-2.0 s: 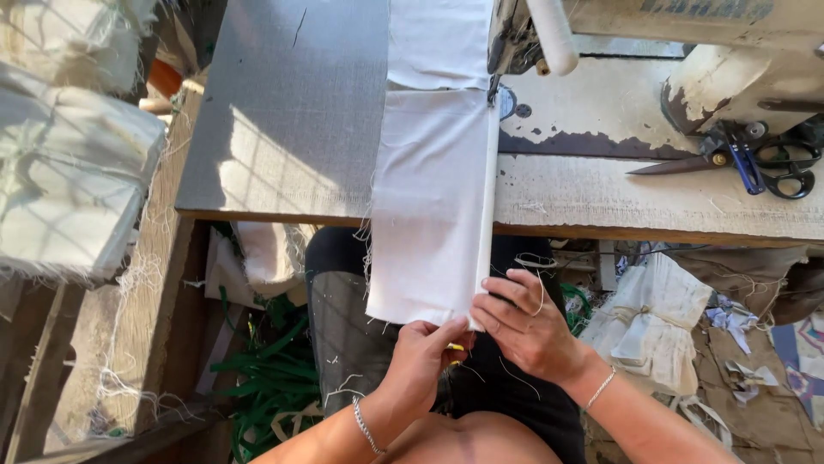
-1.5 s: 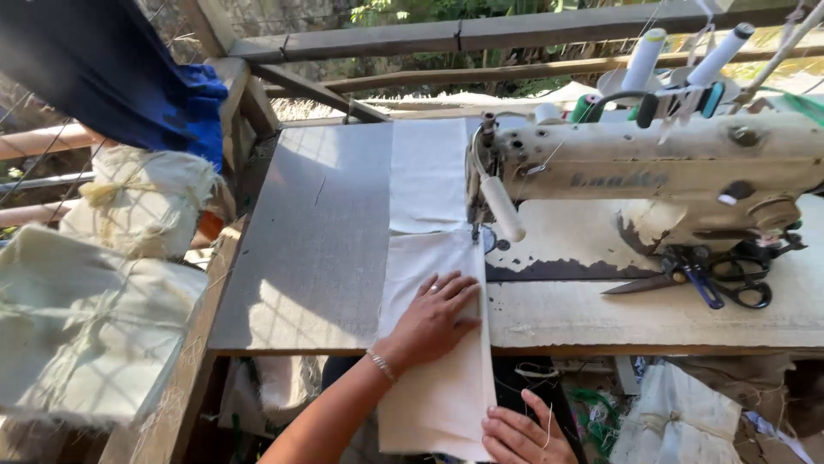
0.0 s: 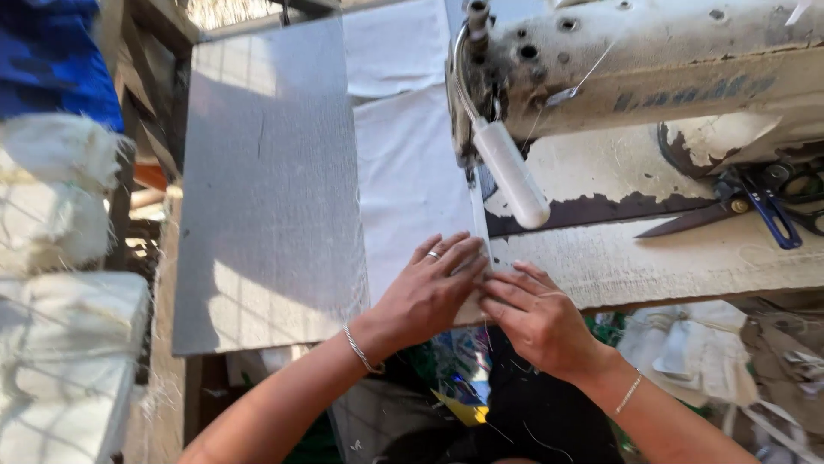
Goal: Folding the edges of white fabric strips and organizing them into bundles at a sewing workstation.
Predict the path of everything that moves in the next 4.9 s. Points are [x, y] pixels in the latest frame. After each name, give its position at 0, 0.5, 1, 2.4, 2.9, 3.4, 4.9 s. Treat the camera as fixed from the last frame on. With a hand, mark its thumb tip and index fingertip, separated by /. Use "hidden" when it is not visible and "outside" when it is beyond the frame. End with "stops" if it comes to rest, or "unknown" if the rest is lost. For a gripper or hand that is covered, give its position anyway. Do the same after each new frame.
white fabric strip with folded edge: [418, 206] [417, 205] [413, 159] [409, 96] stops
small tied bundle of white fabric: [54, 193] [54, 193] [54, 193] [54, 193] [29, 184] [25, 122] [292, 247]
left hand: [473, 284]/[489, 262] [463, 335]/[488, 318] [456, 276]/[480, 259] [351, 311]/[344, 284] [93, 227]/[67, 180] outside [258, 270]/[252, 283]
right hand: [487, 309]/[475, 300] [487, 345]/[484, 321] [485, 286]/[481, 264] unknown

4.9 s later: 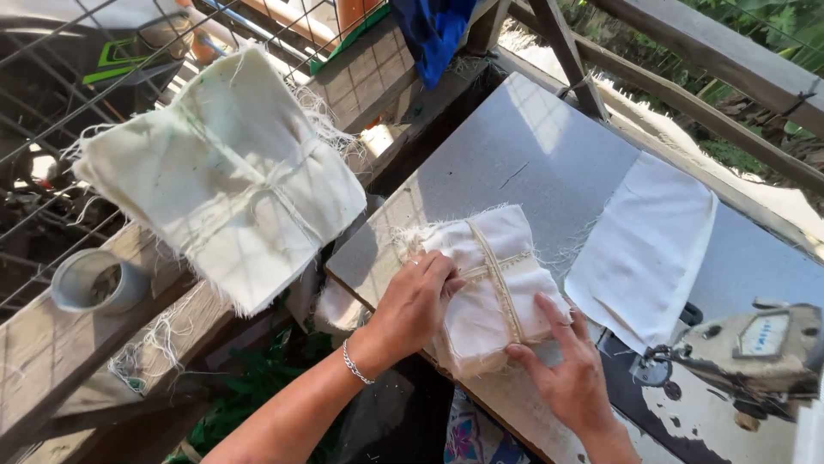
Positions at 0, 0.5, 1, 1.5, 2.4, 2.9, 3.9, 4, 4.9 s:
left hand: [459, 280]/[449, 285] [458, 326]/[454, 303] [433, 287]/[426, 256] [471, 295]/[476, 236] [496, 354]/[487, 339] [504, 316]/[485, 326] [490, 324]/[469, 328] [496, 311]/[475, 326] [490, 347]/[462, 322]
right hand: [512, 354]/[539, 299] [539, 348]/[544, 303] [529, 341]/[532, 293] [536, 332]/[547, 291] [507, 337]/[507, 335] [496, 355]/[504, 345] [503, 329]/[514, 331] [501, 358]/[516, 343] [497, 319]/[498, 312]

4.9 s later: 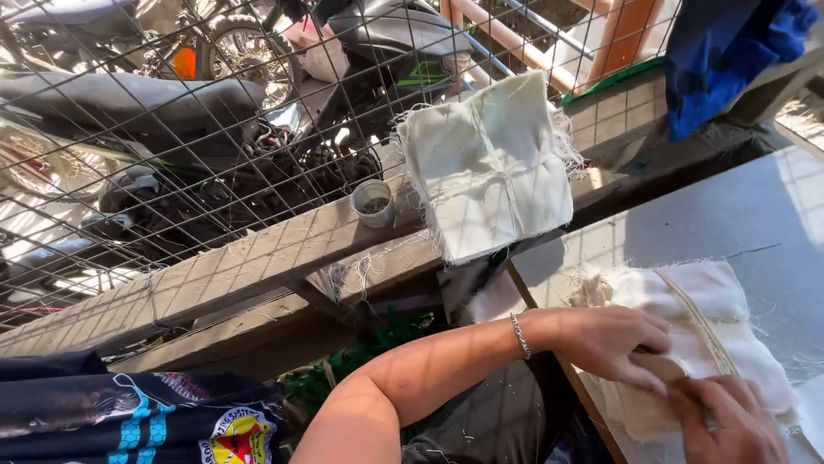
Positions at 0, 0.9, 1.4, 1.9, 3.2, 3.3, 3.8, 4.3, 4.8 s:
small tied bundle of white fabric: [682, 342] [680, 345] [690, 348] [689, 350] [691, 350] [690, 350] [688, 348] [707, 358] [704, 359]
left hand: [663, 396]/[635, 362] [674, 374]/[636, 370] [665, 371]/[650, 377] [660, 385]/[641, 372] [677, 381]/[651, 378] [662, 409]/[652, 384] [678, 372]/[645, 377] [658, 423]/[652, 383] [677, 400]/[659, 396]
right hand: [673, 389]/[678, 385] [668, 412]/[683, 414] [678, 401]/[694, 403] [697, 393]/[698, 404] [666, 402]/[681, 411] [690, 396]/[689, 406] [665, 404]/[678, 413] [701, 400]/[702, 413] [669, 407]/[686, 423]

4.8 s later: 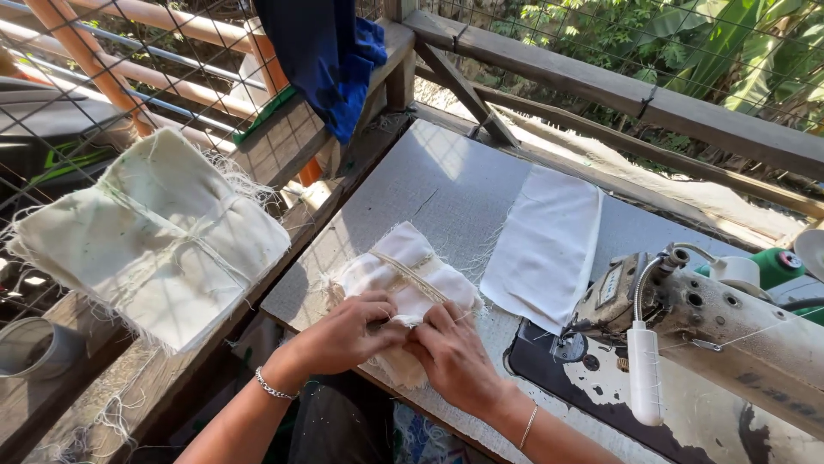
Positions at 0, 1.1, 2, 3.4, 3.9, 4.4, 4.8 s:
left hand: [405, 335]/[396, 340] [406, 318]/[386, 332] [403, 337]/[389, 336] [401, 330]/[391, 331] [401, 332]/[391, 328] [402, 332]/[390, 328] [400, 367]/[393, 329]
right hand: [403, 344]/[419, 347] [404, 356]/[411, 347] [421, 334]/[424, 330] [411, 332]/[418, 324] [416, 329]/[422, 334] [418, 327]/[427, 333] [407, 339]/[423, 342]

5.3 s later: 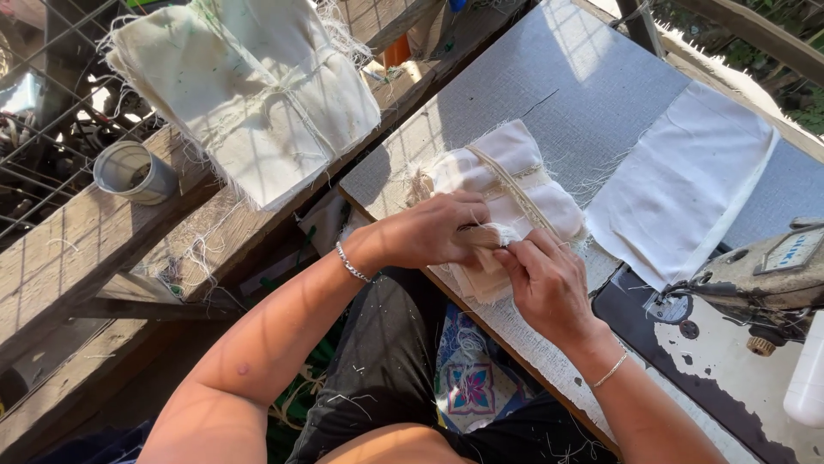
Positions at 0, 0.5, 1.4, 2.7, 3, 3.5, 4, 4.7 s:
left hand: [484, 261]/[484, 238] [485, 241]/[493, 229] [481, 254]/[486, 234] [484, 247]/[462, 245] [468, 273]/[472, 239] [484, 249]/[479, 234] [478, 249]/[484, 226] [464, 273]/[488, 223]
right hand: [496, 251]/[511, 262] [492, 279]/[508, 275] [494, 251]/[513, 259] [483, 275]/[491, 264] [494, 255]/[502, 255] [477, 252]/[485, 253] [490, 234]/[513, 256] [490, 239]/[499, 251]

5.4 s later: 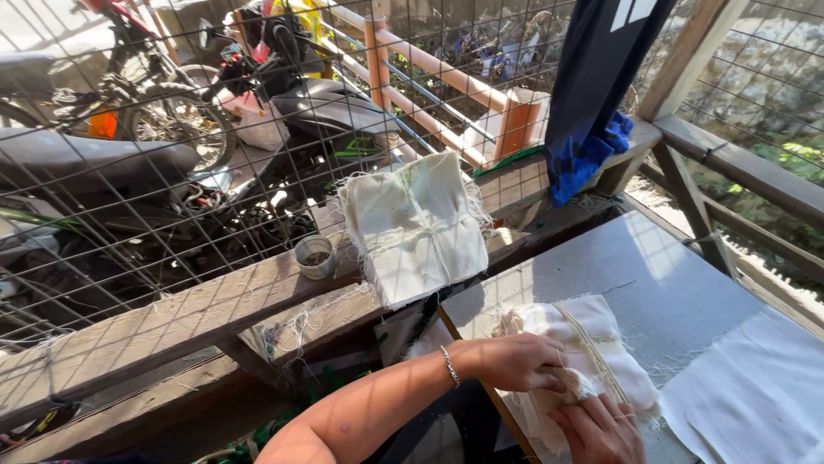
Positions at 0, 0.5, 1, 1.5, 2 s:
left hand: [561, 388]/[547, 383] [570, 395]/[556, 385] [564, 402]/[574, 386] [559, 403]/[562, 386] [565, 395]/[544, 380]
right hand: [552, 412]/[560, 414] [564, 420]/[573, 430] [575, 403]/[583, 409] [571, 402]/[579, 411] [555, 407]/[559, 413]

